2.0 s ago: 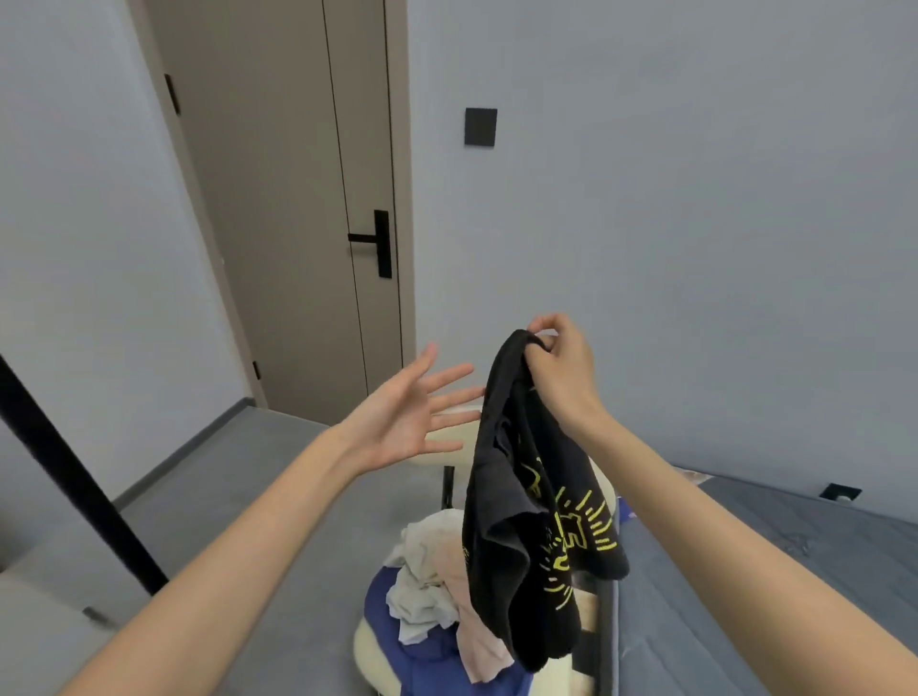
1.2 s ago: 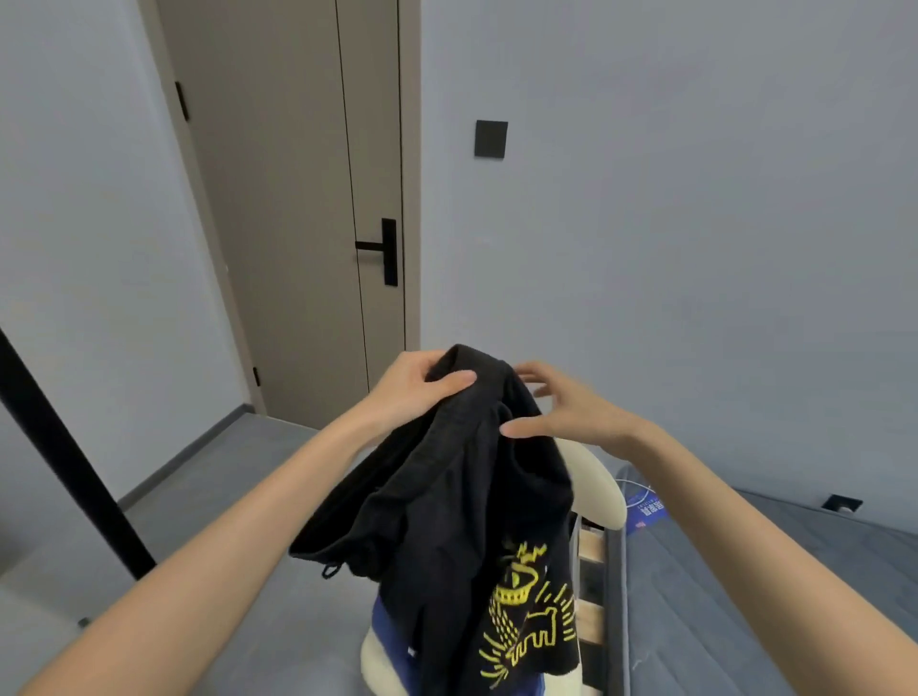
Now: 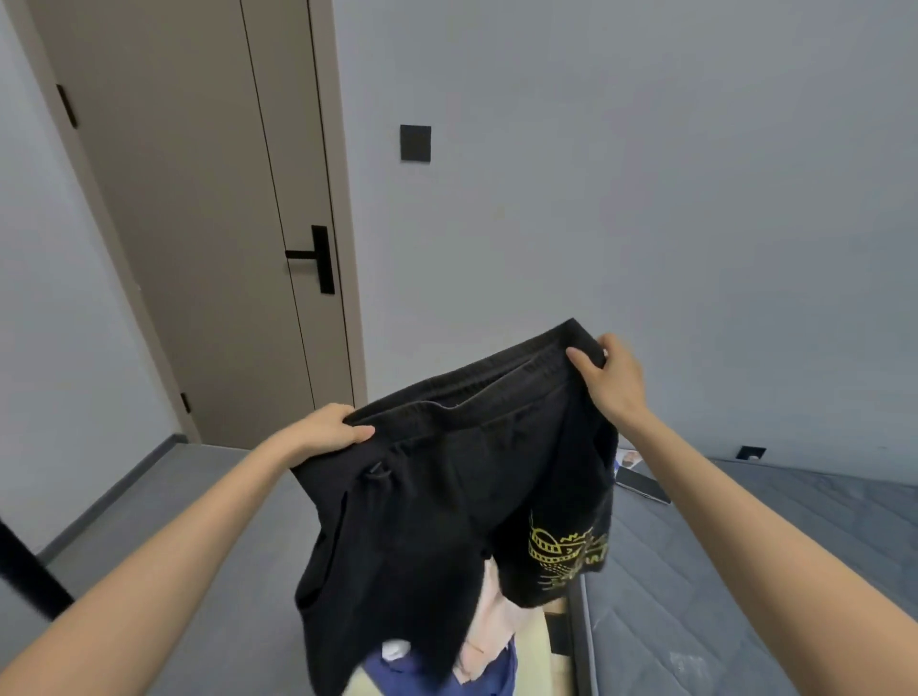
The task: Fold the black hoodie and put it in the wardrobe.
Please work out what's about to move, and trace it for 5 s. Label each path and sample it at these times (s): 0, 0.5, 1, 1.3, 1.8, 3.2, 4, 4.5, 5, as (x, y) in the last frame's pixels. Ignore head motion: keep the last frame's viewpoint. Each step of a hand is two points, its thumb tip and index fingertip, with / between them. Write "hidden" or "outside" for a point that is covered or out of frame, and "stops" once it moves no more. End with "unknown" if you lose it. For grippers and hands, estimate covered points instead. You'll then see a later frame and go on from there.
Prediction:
black shorts with yellow print: (459, 495) (478, 532) (483, 550) (493, 555) (498, 555) (627, 625) (748, 431) (695, 588) (725, 692)
left hand: (376, 427)/(369, 433) (417, 424)/(423, 436) (442, 429)/(450, 438) (440, 426)/(442, 435) (461, 449)/(470, 443) (618, 499)/(610, 474) (731, 408)/(729, 393) (704, 668)/(701, 647) outside
right hand: (572, 346)/(587, 359) (487, 388)/(483, 391) (509, 453)/(527, 417) (541, 438)/(545, 430) (503, 426)/(521, 429) (702, 492)/(689, 478) (848, 413)/(814, 394) (787, 675)/(775, 657) outside

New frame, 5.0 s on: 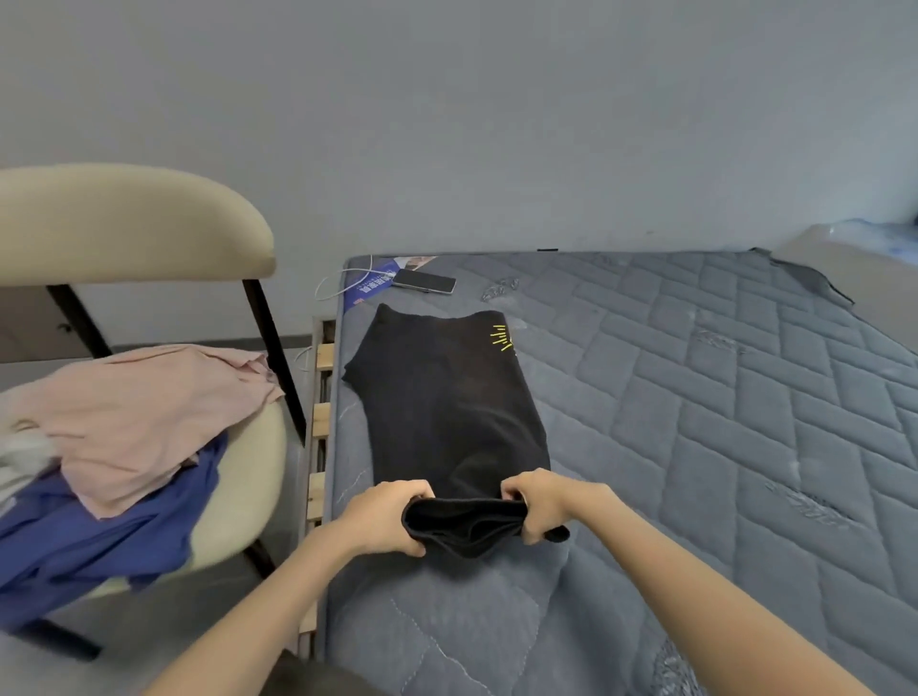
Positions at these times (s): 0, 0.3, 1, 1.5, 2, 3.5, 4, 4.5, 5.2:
black shorts with yellow print: (448, 416) (480, 472) (485, 469) (466, 446) (466, 445) (482, 536) (474, 524) (461, 501) (465, 504)
left hand: (425, 553)/(429, 521) (454, 633)/(467, 600) (455, 485)/(437, 465) (429, 455)/(407, 449) (447, 478)/(446, 443) (423, 553)/(423, 570) (419, 454)/(412, 445) (425, 448)/(431, 422) (421, 465)/(397, 436)
right hand: (530, 541)/(521, 512) (573, 625)/(549, 582) (549, 478)/(545, 441) (524, 442)/(532, 419) (491, 476)/(488, 453) (552, 549)/(514, 556) (537, 460)/(531, 452) (493, 465)/(488, 441) (514, 471)/(534, 446)

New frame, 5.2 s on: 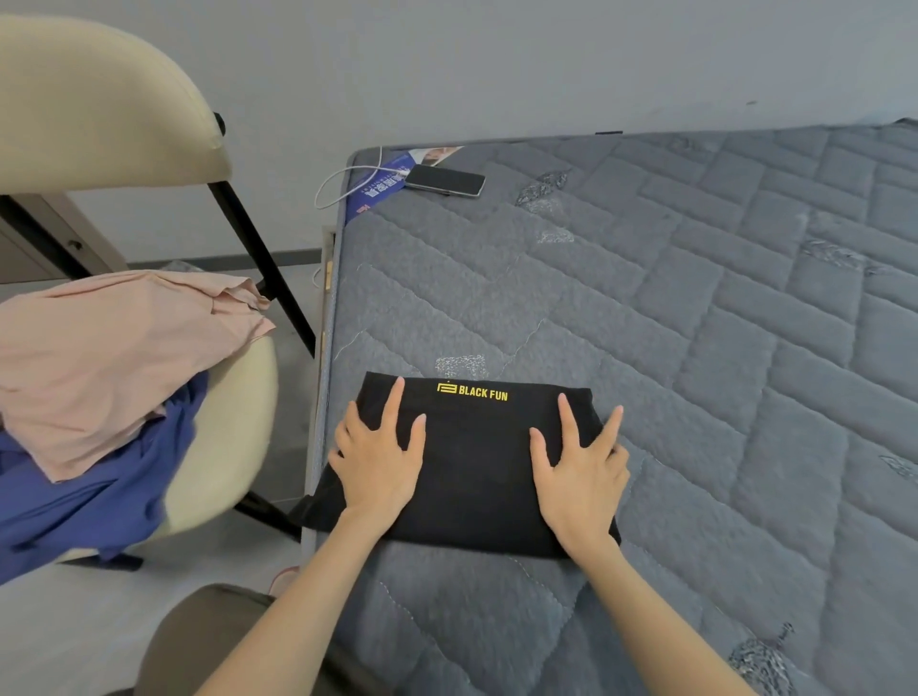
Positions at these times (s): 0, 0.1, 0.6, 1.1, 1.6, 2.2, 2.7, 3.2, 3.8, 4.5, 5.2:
black shorts with yellow print: (473, 466) (473, 467) (473, 465) (354, 435) outside hidden hidden hidden hidden hidden hidden
left hand: (420, 418)/(392, 380) (416, 416)/(371, 380) (413, 408)/(374, 419) (234, 381)/(217, 382) outside unknown
right hand: (538, 430)/(567, 397) (539, 431)/(575, 399) (548, 418)/(592, 400) (434, 364)/(480, 323) outside/(16, 327) unknown

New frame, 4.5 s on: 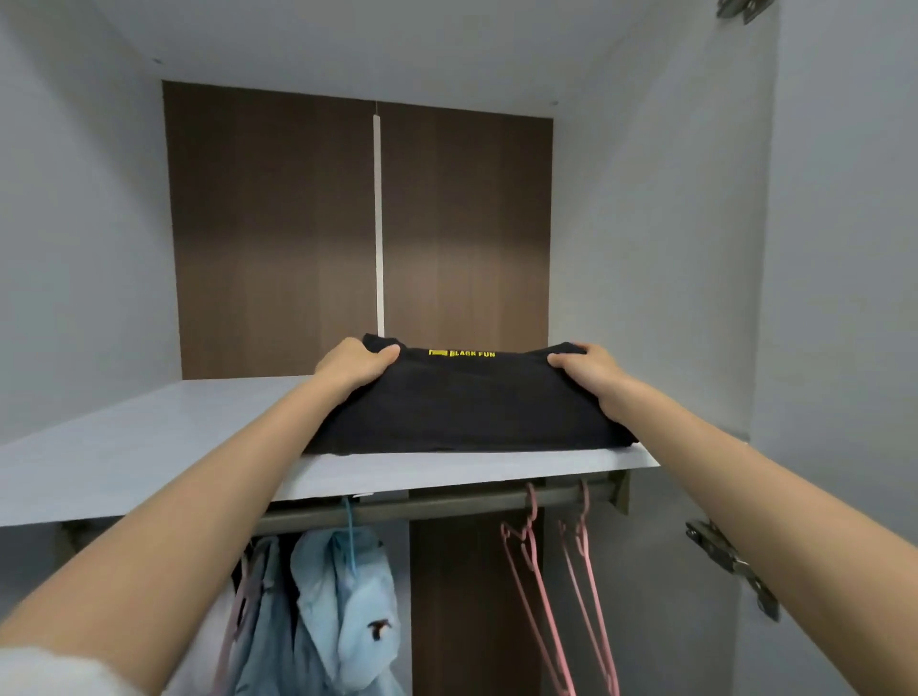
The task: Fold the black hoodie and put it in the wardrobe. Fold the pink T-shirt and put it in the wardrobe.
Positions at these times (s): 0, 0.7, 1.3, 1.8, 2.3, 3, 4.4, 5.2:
black shorts with yellow print: (470, 402) (472, 413) (492, 404) (527, 392) (545, 381) (567, 383) hidden hidden
left hand: (399, 346)/(374, 363) (436, 433)/(446, 384) (423, 394)/(448, 376) (493, 376)/(477, 370) (514, 368)/(502, 356) (536, 340)/(541, 324) unknown
right hand: (547, 359)/(561, 352) (514, 380)/(496, 386) (471, 421)/(470, 384) (500, 397)/(505, 374) (526, 386)/(532, 367) (619, 342)/(601, 342) unknown

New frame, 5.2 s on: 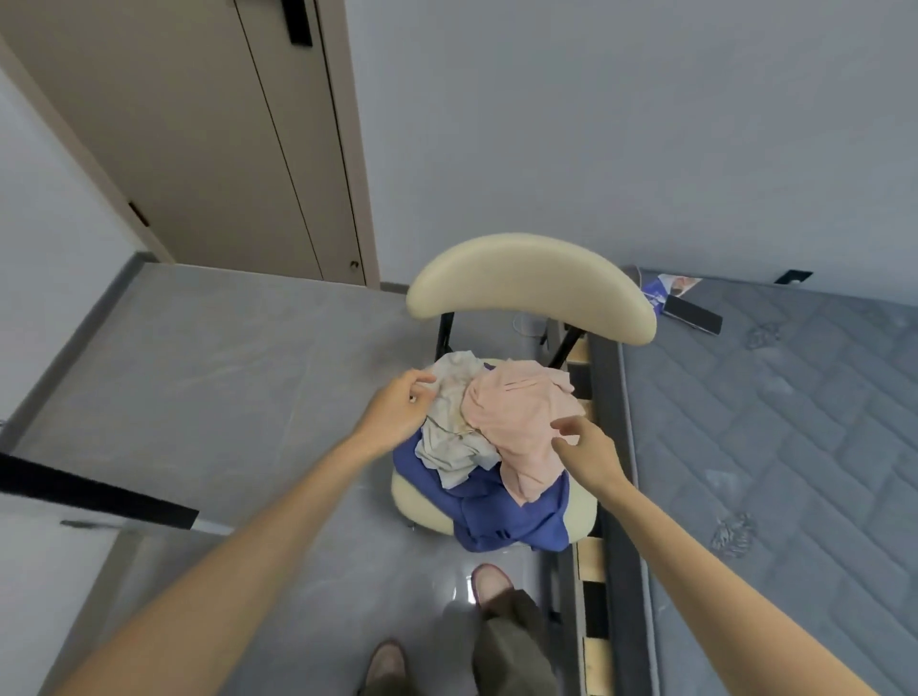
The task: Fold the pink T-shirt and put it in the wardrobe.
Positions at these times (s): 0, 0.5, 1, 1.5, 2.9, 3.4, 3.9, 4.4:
pink T-shirt: (522, 416) (522, 416) (529, 412) (601, 392) (800, 434) outside outside outside
left hand: (424, 395)/(435, 380) (480, 401)/(484, 391) (493, 418)/(491, 410) (575, 409)/(551, 343) (873, 398)/(814, 423) outside outside outside
right hand: (557, 442)/(552, 426) (544, 436)/(554, 439) (550, 436)/(548, 440) (623, 310)/(635, 315) outside outside outside outside

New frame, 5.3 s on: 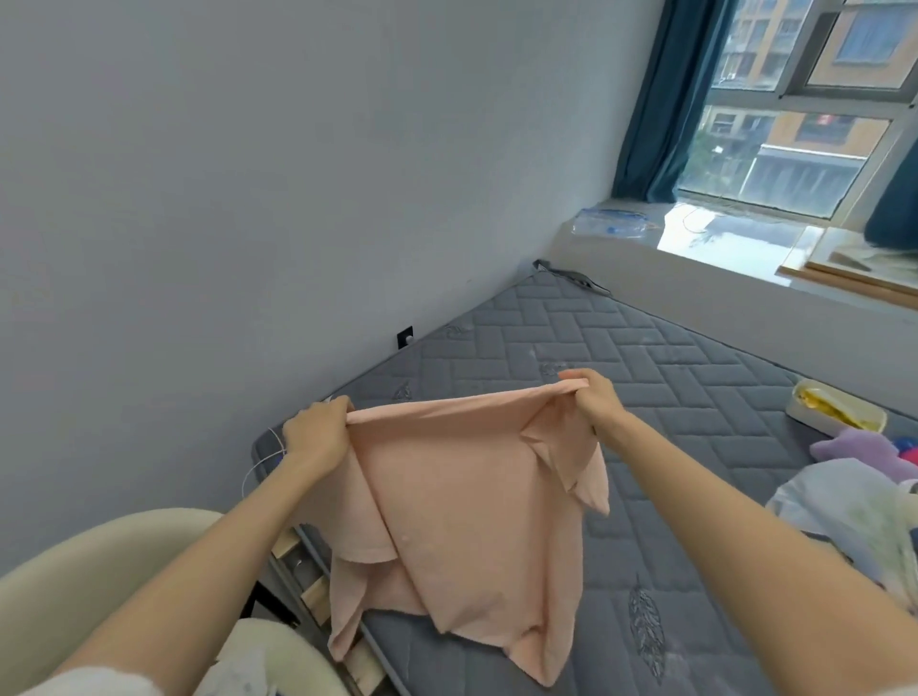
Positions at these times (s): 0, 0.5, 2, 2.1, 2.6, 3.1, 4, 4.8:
pink T-shirt: (466, 517) (450, 324) (512, 628) (517, 633) (528, 630) (527, 617) (543, 626) (559, 640)
left hand: (331, 420)/(345, 407) (336, 288)/(353, 280) outside outside outside/(581, 651) (642, 676)/(625, 657) outside outside
right hand: (569, 390)/(557, 376) (562, 270)/(532, 262) (622, 639)/(610, 631) (631, 660)/(619, 648) (624, 586)/(635, 595) (630, 564)/(634, 572) (637, 587)/(641, 599) (685, 619)/(664, 612)

